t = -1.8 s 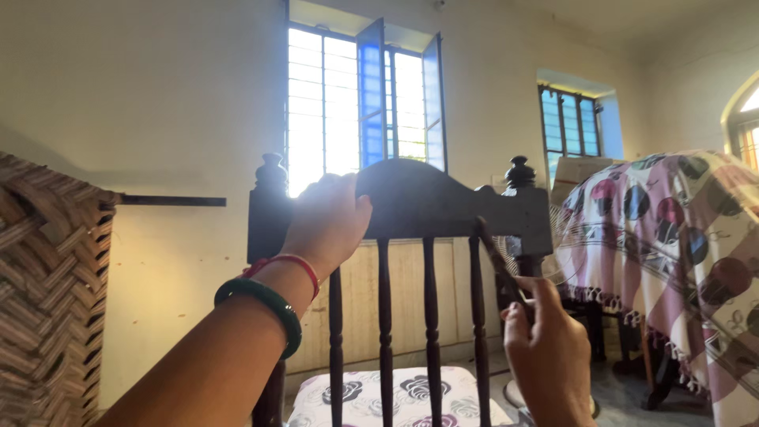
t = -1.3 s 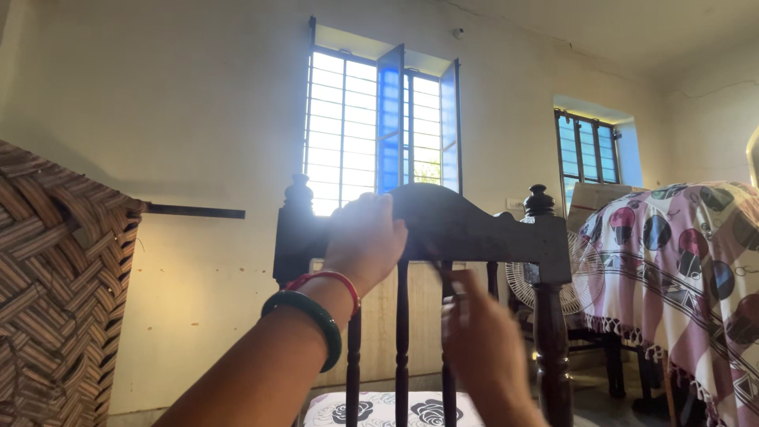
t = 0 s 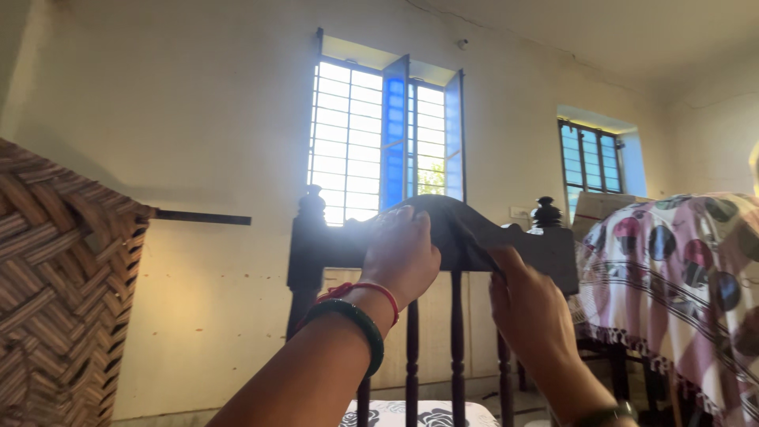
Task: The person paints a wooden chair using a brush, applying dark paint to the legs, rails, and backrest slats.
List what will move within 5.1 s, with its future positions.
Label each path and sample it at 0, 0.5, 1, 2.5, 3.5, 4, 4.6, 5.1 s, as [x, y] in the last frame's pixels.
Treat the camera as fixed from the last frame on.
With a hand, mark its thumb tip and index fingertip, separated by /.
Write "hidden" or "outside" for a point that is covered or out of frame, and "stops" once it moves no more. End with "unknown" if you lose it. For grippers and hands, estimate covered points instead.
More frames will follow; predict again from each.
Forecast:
thin dark paintbrush: [480, 251] [479, 297] [490, 279] [554, 314] [551, 214] [575, 307] [578, 294] [556, 302]
left hand: [428, 245]/[420, 235] [452, 239]/[445, 214] [461, 251]/[454, 231] [504, 269]/[499, 245] [510, 274]/[503, 250] [503, 273]/[501, 247] [496, 271]/[499, 244] [493, 271]/[498, 244]
right hand: [498, 274]/[496, 250] [495, 311]/[491, 295] [514, 300]/[510, 284] [575, 348]/[572, 326] [567, 234]/[568, 223] [592, 335]/[588, 310] [599, 325]/[601, 306] [581, 340]/[579, 317]

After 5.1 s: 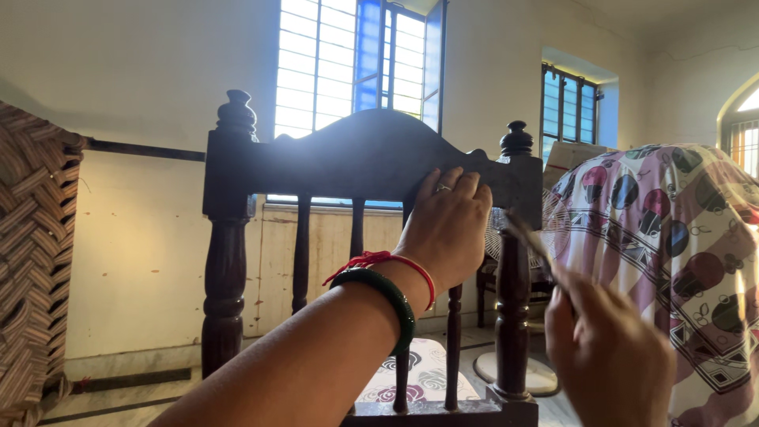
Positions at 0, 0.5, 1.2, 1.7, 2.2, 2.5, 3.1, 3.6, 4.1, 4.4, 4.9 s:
thin dark paintbrush: [538, 251] [526, 229] [487, 305] [482, 333] [503, 339] [510, 336] [494, 377] [474, 296] [471, 416] [469, 338] [459, 370]
left hand: [474, 218]/[481, 188] [467, 216]/[479, 193] [451, 221]/[459, 187] [433, 256]/[447, 225] [454, 307]/[468, 266] [451, 333]/[464, 286] [431, 355]/[440, 300] [411, 337]/[414, 289] [394, 346]/[397, 295] [385, 352]/[390, 297] [382, 348]/[381, 293]
right hand: [562, 291]/[562, 268] [537, 276]/[538, 253] [515, 335]/[514, 313] [514, 349]/[510, 329] [520, 360]/[517, 336] [537, 377]/[533, 349] [527, 414]/[522, 396] [492, 323]/[493, 302] outside [496, 399]/[490, 368] [474, 424]/[463, 396]

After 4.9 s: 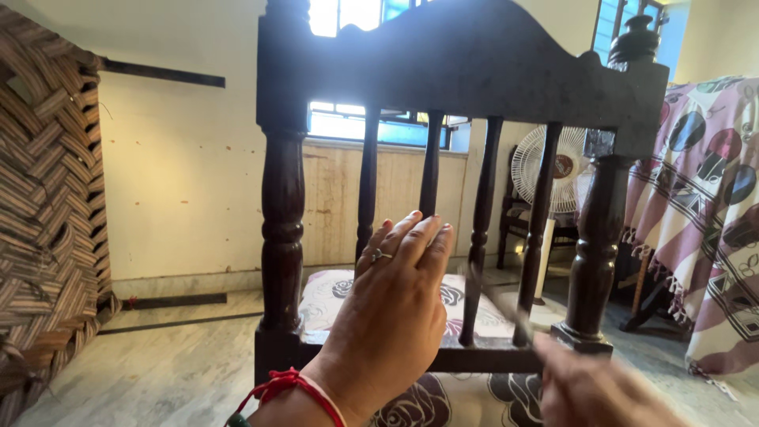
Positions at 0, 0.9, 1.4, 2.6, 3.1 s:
thin dark paintbrush: [515, 316] [469, 238] [450, 270] [395, 364] [497, 383]
left hand: [439, 287]/[440, 225] [397, 294]/[399, 234] [373, 303]/[375, 239] [344, 363]/[334, 288] [354, 415]/[343, 334]
right hand: [531, 372]/[518, 342] [500, 294]/[496, 258] [482, 323]/[475, 287] [419, 419]/[414, 384] outside/[541, 413]

